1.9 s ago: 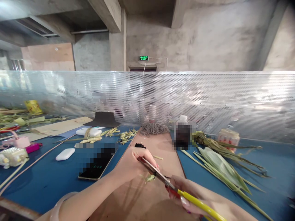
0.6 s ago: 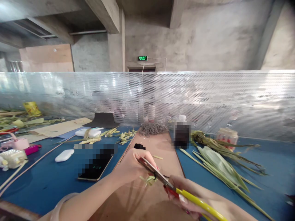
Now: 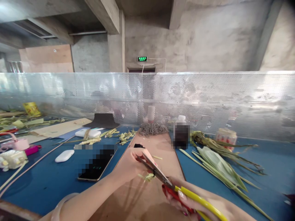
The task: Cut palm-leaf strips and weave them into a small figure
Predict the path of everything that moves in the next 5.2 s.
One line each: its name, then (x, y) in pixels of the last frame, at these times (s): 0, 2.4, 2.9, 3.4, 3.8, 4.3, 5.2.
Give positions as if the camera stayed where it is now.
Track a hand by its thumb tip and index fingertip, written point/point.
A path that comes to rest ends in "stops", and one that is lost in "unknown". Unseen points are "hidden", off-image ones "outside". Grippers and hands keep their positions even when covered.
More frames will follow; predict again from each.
red and yellow handled scissors: (175, 190) hidden (181, 168) (191, 154) (189, 161) (199, 169) (199, 169)
tied bundle of palm-leaf strips: (149, 176) (148, 176) (149, 198) (150, 209) (144, 213) (150, 158) (147, 132)
left hand: (155, 169)/(152, 167) (158, 170)/(156, 171) (159, 163)/(157, 162) (158, 170)/(157, 172) (150, 201)/(138, 206) (151, 159)/(151, 163) (148, 138)/(149, 133)

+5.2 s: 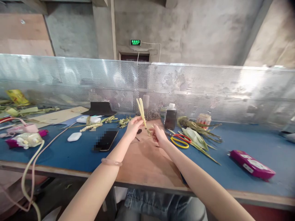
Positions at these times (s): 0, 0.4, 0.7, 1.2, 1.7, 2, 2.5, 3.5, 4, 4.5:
tied bundle of palm-leaf strips: (143, 117) (147, 122) (143, 120) (146, 119) (146, 119) (146, 120) (146, 119) (146, 122) stops
left hand: (144, 121)/(144, 118) (146, 122)/(146, 120) (143, 121)/(143, 119) (146, 121)/(148, 121) (146, 122)/(149, 120) (146, 121)/(148, 119) (146, 121)/(145, 116) (140, 117)/(149, 120) stops
right hand: (154, 124)/(151, 129) (152, 125)/(149, 124) (149, 130)/(147, 123) (148, 131)/(146, 122) (148, 131)/(146, 122) (147, 130)/(146, 122) (147, 131)/(146, 119) (150, 129)/(148, 118) (149, 129)/(148, 117) (148, 128)/(150, 122)

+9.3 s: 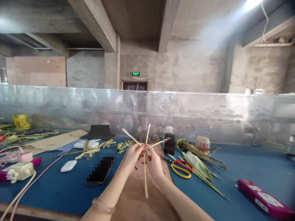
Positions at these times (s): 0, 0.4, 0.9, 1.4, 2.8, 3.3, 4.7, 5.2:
left hand: (144, 146)/(146, 146) (143, 144)/(143, 144) (143, 144)/(144, 143) (143, 144)/(144, 144) (146, 147)/(147, 148) (145, 149)/(148, 149) (145, 149)/(147, 147) (143, 153)/(145, 143)
right hand: (147, 157)/(145, 146) (147, 155)/(146, 143) (149, 153)/(147, 144) (149, 154)/(146, 145) (151, 148)/(152, 151) (151, 150)/(152, 151) (150, 149)/(148, 145) (143, 155)/(144, 154)

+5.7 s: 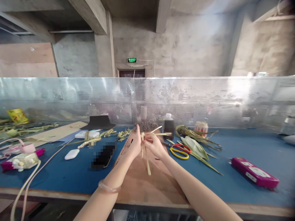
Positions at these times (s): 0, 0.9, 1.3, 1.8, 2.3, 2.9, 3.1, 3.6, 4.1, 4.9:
left hand: (144, 140)/(141, 128) (145, 135)/(148, 139) (146, 136)/(148, 137) (145, 137)/(147, 137) (145, 135)/(146, 136) (144, 135)/(145, 136) (143, 135)/(144, 135) (143, 135)/(143, 135) (144, 134)/(145, 134) (147, 137)/(149, 136)
right hand: (144, 141)/(144, 140) (146, 144)/(142, 141) (148, 145)/(141, 141) (142, 146)/(141, 146) (145, 142)/(143, 143) (145, 142)/(142, 142) (146, 143)/(143, 143) (145, 142)/(143, 140) (150, 136)/(149, 138) (149, 135)/(146, 132)

